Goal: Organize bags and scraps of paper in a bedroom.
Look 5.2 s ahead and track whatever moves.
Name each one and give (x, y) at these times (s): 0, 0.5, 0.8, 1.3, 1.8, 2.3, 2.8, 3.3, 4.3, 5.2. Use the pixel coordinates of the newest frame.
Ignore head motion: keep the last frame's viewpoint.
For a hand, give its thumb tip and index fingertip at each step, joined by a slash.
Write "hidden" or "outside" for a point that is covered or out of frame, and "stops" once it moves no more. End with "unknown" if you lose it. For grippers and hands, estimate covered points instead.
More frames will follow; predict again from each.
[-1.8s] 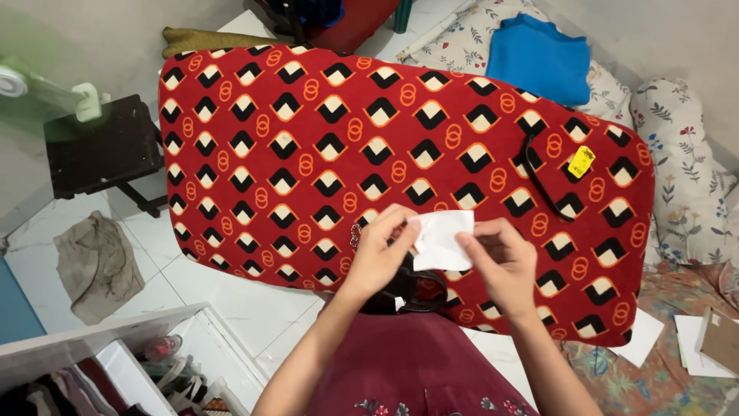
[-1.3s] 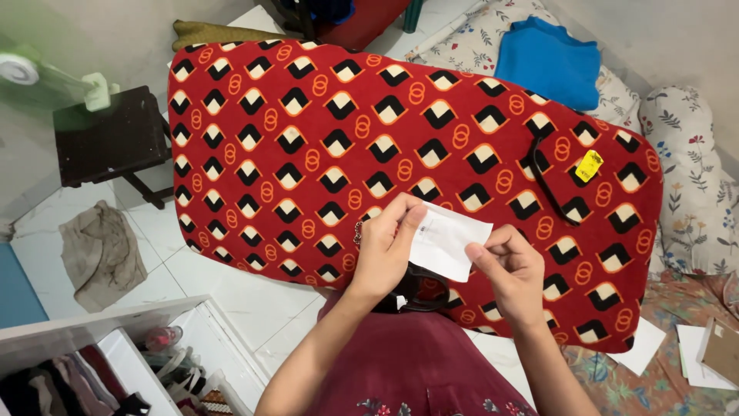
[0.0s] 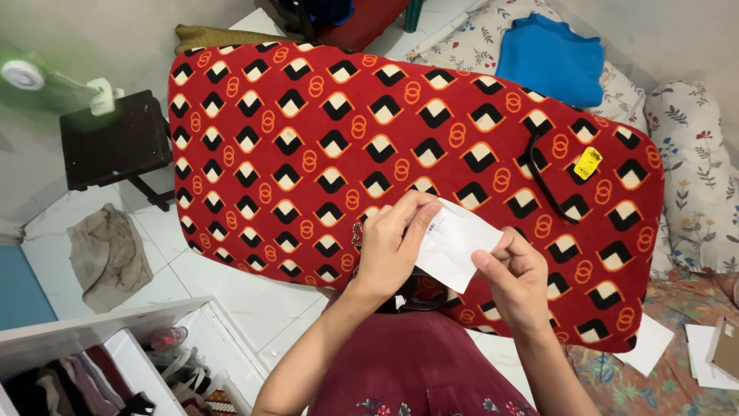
white paper slip: (455, 245) (459, 248) (464, 256) (470, 254) (466, 267) (384, 302) (384, 302) hidden hidden hidden
black handbag with chain strap: (412, 292) (412, 292) (412, 292) (412, 292) (383, 275) (393, 230) (353, 234) (278, 294) (122, 318) (234, 317)
left hand: (435, 205)/(439, 206) (440, 210)/(442, 206) (451, 220)/(454, 214) (419, 188)/(444, 189) (411, 283)/(416, 264) (394, 207)/(396, 195) (310, 219)/(327, 219) (192, 338)/(260, 297) (54, 320)/(159, 283) (280, 289)/(263, 242)
right hand: (482, 255)/(487, 257) (480, 260)/(488, 262) (477, 259)/(481, 255) (469, 249)/(471, 218) (490, 246)/(477, 235) (438, 253)/(443, 219) (408, 260)/(403, 255) (373, 305)/(369, 253) (245, 354)/(236, 337) (311, 277)/(308, 255)

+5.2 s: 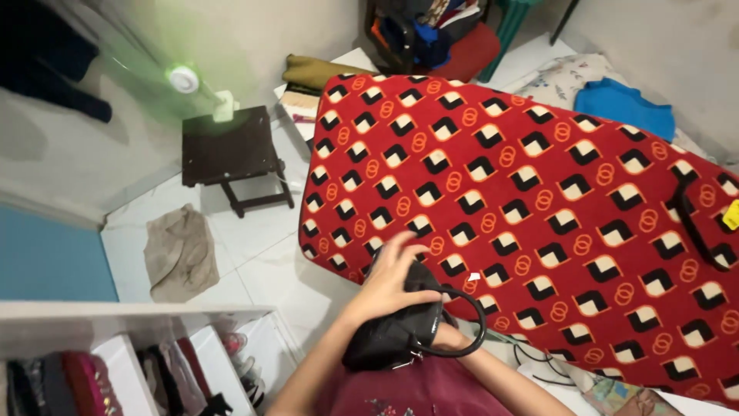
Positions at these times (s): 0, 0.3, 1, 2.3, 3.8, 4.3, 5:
black handbag with chain strap: (395, 320) (409, 302) (481, 242) (491, 207) (508, 220) (521, 265) (502, 292)
left hand: (439, 299)/(427, 251) (393, 287)/(392, 276) (454, 249)/(444, 215) (466, 224)/(474, 211) (489, 247)/(466, 200) (493, 284)/(492, 229) (518, 291)/(489, 252)
right hand: (434, 295)/(428, 273) (418, 309)/(407, 290) (625, 190)/(621, 177) (554, 236)/(554, 224) (581, 232)/(573, 228) (578, 208)/(572, 203) (522, 239)/(517, 235)

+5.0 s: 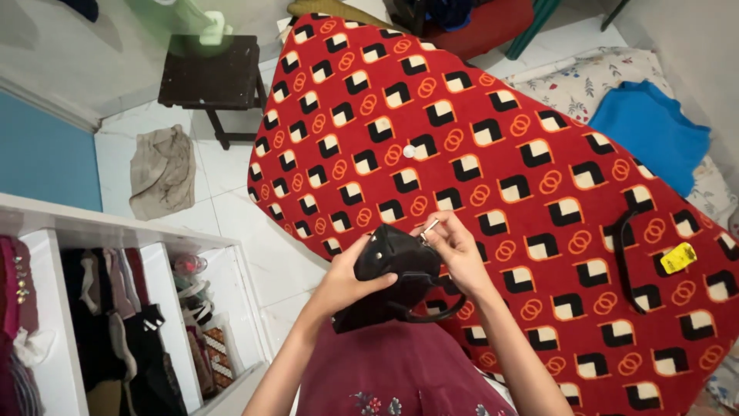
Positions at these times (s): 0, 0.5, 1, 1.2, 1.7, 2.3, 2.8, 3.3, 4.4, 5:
black handbag with chain strap: (390, 278) (359, 251) (305, 259) (216, 267) (169, 366) (228, 337) (264, 307) (255, 318) (189, 357) (255, 310)
left hand: (396, 280)/(389, 236) (322, 248)/(323, 209) (244, 256)/(247, 236) (135, 290)/(134, 260) (105, 376)/(126, 332) (237, 298)/(251, 288) (222, 282)/(252, 267) (189, 309)/(224, 286) (150, 349)/(149, 328) (260, 276)/(249, 268)
right hand: (429, 232)/(426, 227) (425, 201)/(388, 202) (377, 176)/(349, 205) (346, 300)/(349, 297) (290, 116)/(292, 134) (205, 110)/(213, 105) (273, 280)/(242, 250) (289, 226)/(285, 227) (303, 213)/(277, 184) (238, 326)/(168, 329)

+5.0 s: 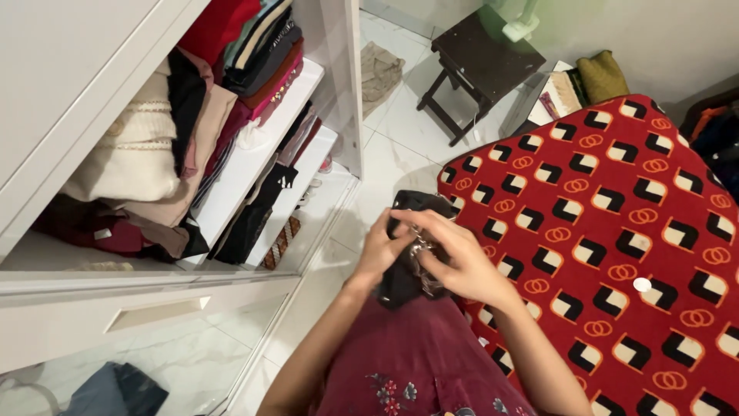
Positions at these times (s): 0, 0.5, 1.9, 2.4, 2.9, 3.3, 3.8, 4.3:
black handbag with chain strap: (413, 252) (383, 173) (388, 233) (388, 226) (399, 225) (418, 257) (419, 256) (427, 252)
left hand: (418, 229)/(410, 214) (348, 189)/(383, 181) (359, 205)/(387, 205) (359, 207)/(382, 205) (382, 200)/(393, 189) (400, 230)/(397, 201) (409, 234)/(415, 206) (427, 227)/(430, 226)
right hand: (422, 257)/(396, 214) (397, 277)/(395, 241) (462, 216)/(449, 202) (468, 212)/(456, 205) (494, 211)/(484, 200) (448, 223)/(440, 216) (477, 215)/(469, 206) (457, 215)/(454, 199)

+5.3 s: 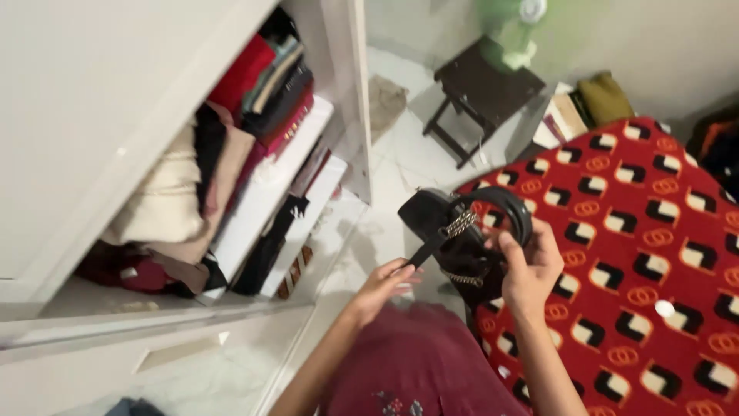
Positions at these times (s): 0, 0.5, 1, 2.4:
black handbag with chain strap: (460, 240) (385, 194) (280, 97) hidden
left hand: (411, 269)/(418, 271) (345, 195)/(366, 176) (221, 103)/(207, 91) unknown
right hand: (506, 233)/(513, 221) (412, 203)/(422, 145) (328, 160)/(312, 107) unknown

